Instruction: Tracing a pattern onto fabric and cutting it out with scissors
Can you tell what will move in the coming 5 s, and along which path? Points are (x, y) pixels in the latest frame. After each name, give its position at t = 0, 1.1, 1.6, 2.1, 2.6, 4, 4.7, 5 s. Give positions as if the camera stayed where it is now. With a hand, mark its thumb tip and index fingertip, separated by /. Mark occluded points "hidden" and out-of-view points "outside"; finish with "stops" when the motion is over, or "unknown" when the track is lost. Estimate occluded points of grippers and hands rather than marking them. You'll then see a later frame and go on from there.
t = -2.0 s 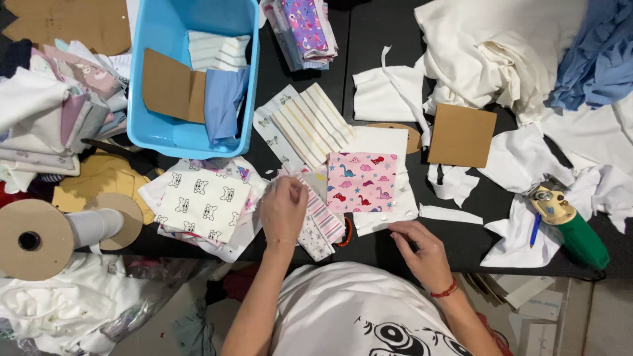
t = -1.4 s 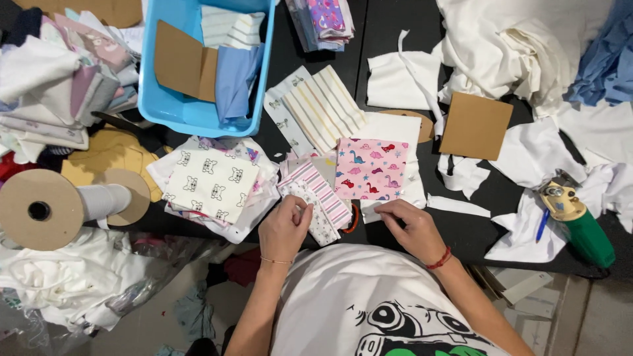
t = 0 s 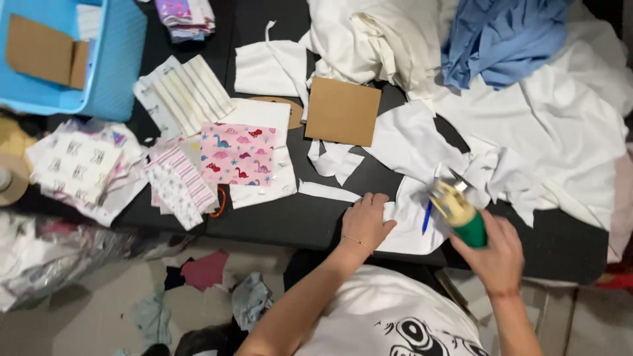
green electric fabric cutter: (462, 216) (561, 229) (543, 272) stops
blue pen: (428, 211) (428, 211) (449, 184) (519, 168) (458, 168) (562, 252) (436, 155) (374, 104)
large white fabric remnant: (420, 183) (420, 183) (417, 182) (426, 158) (422, 159) (435, 182) (423, 191) (433, 176)
left hand: (392, 223)/(384, 200) (382, 207)/(373, 203) (414, 125)/(404, 103) (448, 75)/(442, 55) (378, 250)/(381, 225) (335, 227)/(352, 223) (390, 235)/(409, 225) (392, 237)/(388, 220)
right hand: (455, 234)/(479, 209) (541, 229)/(578, 223) (443, 194)/(446, 187) (515, 175)/(514, 171) (470, 183)/(461, 169) (574, 264)/(562, 241) (419, 153)/(429, 155) (352, 123)/(381, 96)

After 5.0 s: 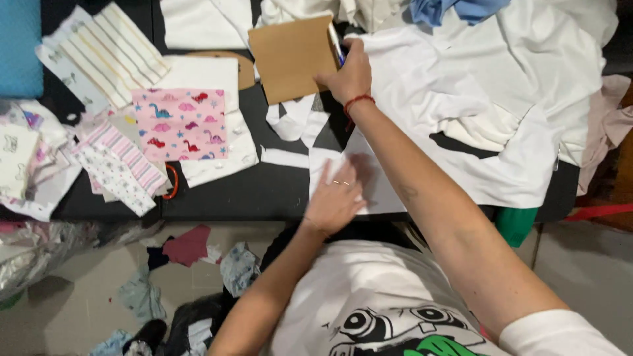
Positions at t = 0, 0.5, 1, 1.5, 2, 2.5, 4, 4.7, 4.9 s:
blue pen: (338, 51) (412, 179) (391, 184) (388, 186) (458, 189) (491, 208) (534, 212) (561, 205) (557, 199)
square cardboard template: (294, 59) (359, 179) (349, 185) (348, 183) (415, 180) (444, 206) (519, 202) (545, 181) (533, 173)
large white fabric remnant: (410, 138) (410, 138) (410, 138) (410, 138) (412, 126) (344, 132) (292, 135) stops
narrow white fabric strip: (285, 158) (291, 146) (268, 130) (268, 130) (268, 130) hidden hidden hidden hidden
left hand: (367, 201)/(362, 183) (276, 138)/(266, 138) (323, 182)/(324, 182) (351, 216)/(352, 198) (336, 178)/(314, 154) (234, 141)/(222, 141) (433, 140)/(434, 129) (442, 193)/(437, 180) (436, 209)/(437, 202)
right hand: (315, 77)/(345, 41) (390, 173)/(397, 171) (385, 187)/(392, 178) (372, 194)/(388, 178) (447, 194)/(448, 192) (478, 213)/(478, 213) (518, 207)/(519, 209) (542, 201)/(548, 200) (538, 195)/(544, 194)

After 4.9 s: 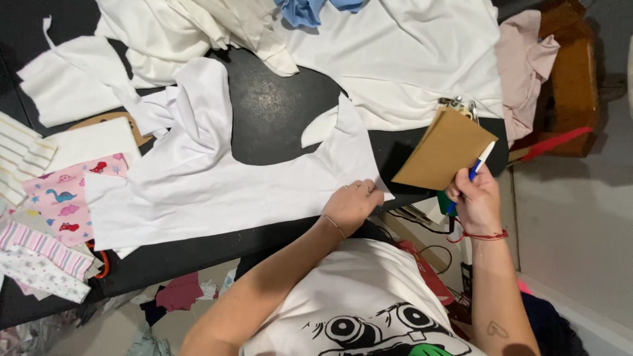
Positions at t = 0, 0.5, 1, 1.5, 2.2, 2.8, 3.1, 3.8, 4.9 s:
blue pen: (475, 168) (472, 174) (384, 174) (382, 177) (388, 173) (385, 173) (413, 170) (394, 191) (404, 153)
square cardboard template: (444, 150) (445, 148) (346, 176) (342, 180) (342, 180) (342, 180) (338, 176) (333, 178) (347, 179)
left hand: (377, 203)/(376, 197) (358, 124)/(357, 111) (365, 117)/(375, 108) (322, 205)/(319, 184) (326, 211)/(324, 193) (325, 211)/(330, 195) (355, 201)/(363, 185) (367, 201)/(369, 168) (342, 202)/(343, 173)
right hand: (459, 168)/(464, 165) (456, 167)/(462, 168) (372, 181)/(378, 179) (370, 185)/(381, 172) (377, 183)/(380, 175) (372, 181)/(378, 174) (418, 158)/(410, 159) (392, 192)/(387, 187) (388, 152)/(387, 147)

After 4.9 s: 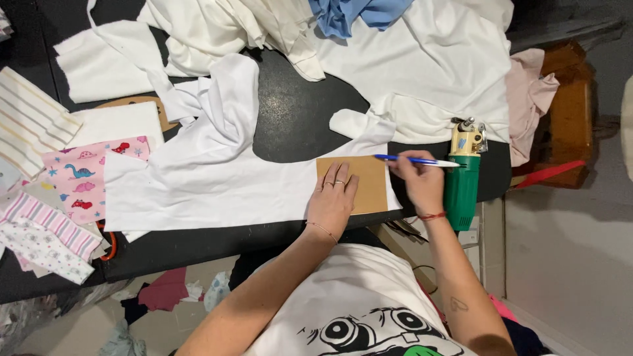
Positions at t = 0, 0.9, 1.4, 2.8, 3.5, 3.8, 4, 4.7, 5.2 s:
blue pen: (415, 161) (330, 153) (366, 120) stops
square cardboard template: (354, 184) (352, 185) (354, 183) (239, 110) stops
large white fabric remnant: (218, 173) (218, 173) (218, 173) (218, 173) (218, 173) (218, 173) (223, 188) (217, 185) (217, 183)
orange-handled scissors: (111, 244) (111, 244) (111, 244) (127, 250) (211, 279) (300, 225) (334, 234) (321, 244) (325, 240)
left hand: (350, 204)/(354, 177) (344, 230)/(358, 208) (344, 211)/(352, 200) (153, 249)/(123, 262) (212, 288)/(222, 272) (295, 220)/(314, 225) (329, 226)/(323, 229) (311, 215)/(305, 209) (309, 211)/(305, 211)
right hand: (401, 159)/(400, 154) (322, 163)/(322, 158) (398, 141)/(403, 132) (283, 251)/(277, 239) (277, 268)/(264, 269) (320, 252)/(302, 244) (336, 267)/(332, 255) (313, 267)/(310, 250) (311, 261)/(314, 251)

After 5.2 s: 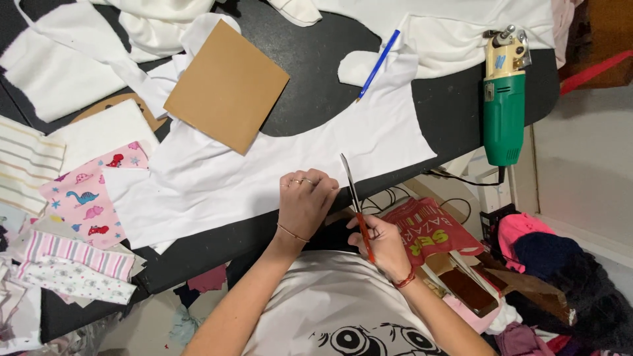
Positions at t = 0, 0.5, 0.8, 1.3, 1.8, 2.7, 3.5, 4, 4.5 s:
large white fabric remnant: (229, 178) (229, 176) (228, 177) (229, 176) (222, 175) (207, 182) stops
orange-handled scissors: (359, 211) (358, 197) (356, 192) (353, 177) (348, 163) (434, 213) (419, 190) (419, 189) (415, 184)
left hand: (336, 186)/(332, 186) (341, 184)/(334, 186) (333, 179)/(335, 177) (317, 170)/(322, 175) (310, 170)/(313, 176) (341, 174)/(347, 173) (409, 161)/(404, 163) (408, 160)/(406, 158) (407, 159)/(409, 158)
right hand: (348, 235)/(349, 224) (351, 220)/(350, 210) (351, 216)/(351, 204) (344, 197)/(345, 198) (339, 182)/(339, 183) (436, 236)/(424, 233) (411, 206)/(404, 202) (405, 211)/(405, 205) (404, 203)/(404, 201)

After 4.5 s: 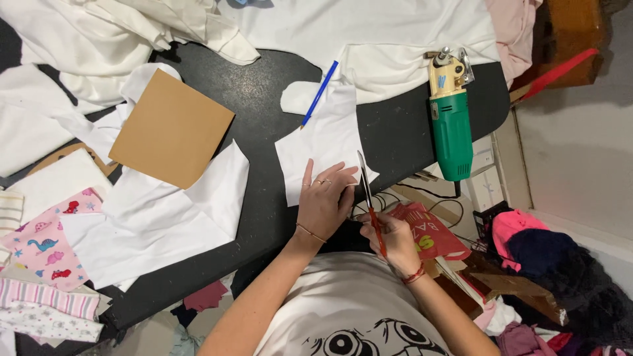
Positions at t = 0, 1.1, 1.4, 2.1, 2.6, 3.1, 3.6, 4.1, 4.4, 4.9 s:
orange-handled scissors: (370, 206) (365, 180) (366, 181) (365, 172) (375, 204) (370, 204) (360, 201) (359, 203) (361, 202) (349, 195)
small white fabric piece: (321, 154) (320, 151) (319, 150) (318, 149) (300, 172) (290, 185) (287, 182) (286, 181) (286, 182) (281, 184)
left hand: (352, 186)/(354, 185) (347, 187)/(348, 189) (339, 185)/(339, 187) (334, 182)/(335, 185) (310, 194)/(318, 191) (325, 221)/(318, 218) (332, 199)/(325, 202) (332, 201)/(321, 199) (324, 198)/(320, 197) (322, 202)/(318, 203)
right hand: (360, 225)/(362, 222) (358, 191)/(354, 195) (353, 196)/(354, 198) (354, 187)/(352, 185) (377, 225)/(369, 220) (375, 228)/(373, 220) (363, 229)/(362, 215) (360, 234)/(360, 215) (363, 234)/(364, 217) (352, 226)/(354, 209)

